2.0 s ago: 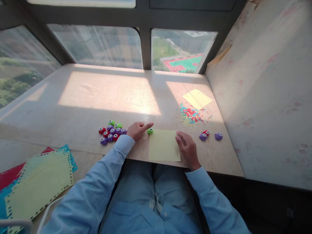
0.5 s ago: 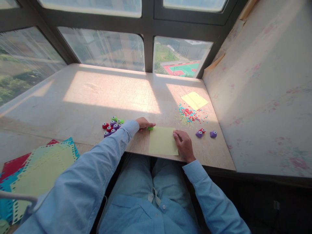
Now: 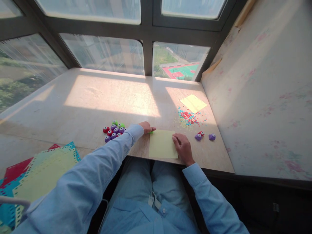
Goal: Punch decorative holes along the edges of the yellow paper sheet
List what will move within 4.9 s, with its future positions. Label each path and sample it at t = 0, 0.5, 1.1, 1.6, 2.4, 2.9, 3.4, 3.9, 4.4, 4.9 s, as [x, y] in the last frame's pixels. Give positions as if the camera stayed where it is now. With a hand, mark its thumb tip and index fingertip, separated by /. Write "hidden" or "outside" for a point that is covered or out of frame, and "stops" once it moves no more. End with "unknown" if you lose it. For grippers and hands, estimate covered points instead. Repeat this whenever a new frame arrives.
green craft punch: [152, 131] [151, 132] [151, 132] [151, 132] [145, 130] [139, 132] [136, 131] [134, 130] [132, 129] [132, 129]
left hand: [157, 130]/[148, 131] [157, 129]/[149, 132] [155, 128]/[150, 132] [156, 128]/[150, 131] [147, 128]/[144, 129] [142, 131]/[140, 130] [139, 126]/[139, 124] [147, 132]/[148, 132] [151, 124]/[150, 128] [165, 141]/[160, 142]

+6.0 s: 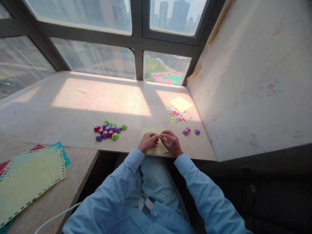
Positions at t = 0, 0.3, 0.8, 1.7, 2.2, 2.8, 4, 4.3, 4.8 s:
purple craft punch: [185, 131] [185, 131] [185, 131] [185, 131] [185, 131] hidden [185, 131] [185, 132] [178, 133]
left hand: [160, 136]/[159, 138] [160, 135]/[158, 137] [139, 130]/[140, 131] [147, 137]/[148, 137] [147, 138]/[147, 138] [147, 137]/[147, 137] [146, 137]/[147, 137] [141, 135]/[143, 134] [156, 143]/[156, 137]
right hand: [161, 137]/[158, 136] [162, 137]/[159, 136] [166, 133]/[164, 134] [159, 136]/[157, 136] [159, 135]/[159, 137] [169, 126]/[170, 127] [187, 133]/[186, 131] [186, 133]/[186, 132] [179, 134]/[177, 131]

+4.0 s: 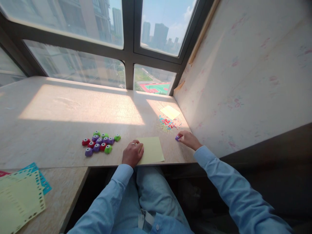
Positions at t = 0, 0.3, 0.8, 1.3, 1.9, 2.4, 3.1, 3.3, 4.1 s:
purple craft punch: [177, 138] [177, 138] [172, 139] [163, 137] [163, 137] [162, 137] stops
left hand: [142, 147]/[142, 147] [137, 145]/[138, 144] [153, 152]/[152, 145] [160, 156]/[156, 146] [159, 156]/[156, 147] [159, 154]/[156, 146] [157, 153]/[156, 144] [158, 154]/[156, 145] [159, 156]/[157, 146]
right hand: [179, 139]/[178, 138] [178, 140]/[178, 139] [173, 141]/[170, 138] [164, 139]/[161, 136] [163, 138]/[162, 135] stops

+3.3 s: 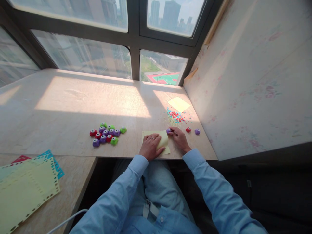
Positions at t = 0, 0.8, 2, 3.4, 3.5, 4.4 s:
right hand: [170, 132]/[168, 128] [168, 132]/[167, 128] [169, 135]/[167, 131] [172, 127]/[171, 128] [170, 125]/[171, 128] [166, 129]/[168, 128]

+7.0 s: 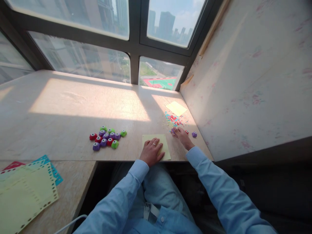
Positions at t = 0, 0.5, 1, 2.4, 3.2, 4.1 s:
purple craft punch: [174, 131] [175, 125] [178, 134] [127, 141] [137, 140] [140, 139]
left hand: [164, 152]/[163, 146] [164, 152]/[162, 146] [163, 152]/[162, 145] [127, 145]/[128, 138] [135, 142]/[138, 138] [150, 148]/[149, 150]
right hand: [173, 126]/[174, 132] [176, 120]/[173, 125] [180, 132]/[177, 135] [167, 149]/[165, 152] [158, 163]/[157, 151] [165, 164]/[163, 155]

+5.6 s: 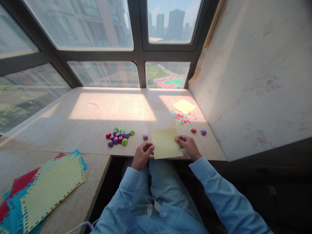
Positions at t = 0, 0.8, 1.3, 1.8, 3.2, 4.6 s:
yellow paper sheet: [167, 144] [164, 143] [162, 143] stops
left hand: [155, 146]/[154, 146] [144, 139]/[148, 134] [146, 138]/[148, 134] [146, 133]/[145, 132] [148, 137]/[148, 135] [148, 137]/[148, 135]
right hand: [174, 139]/[174, 140] [170, 138]/[169, 139] [169, 138]/[168, 140] [166, 140]/[165, 135] [165, 142]/[161, 137] [163, 143]/[160, 137]

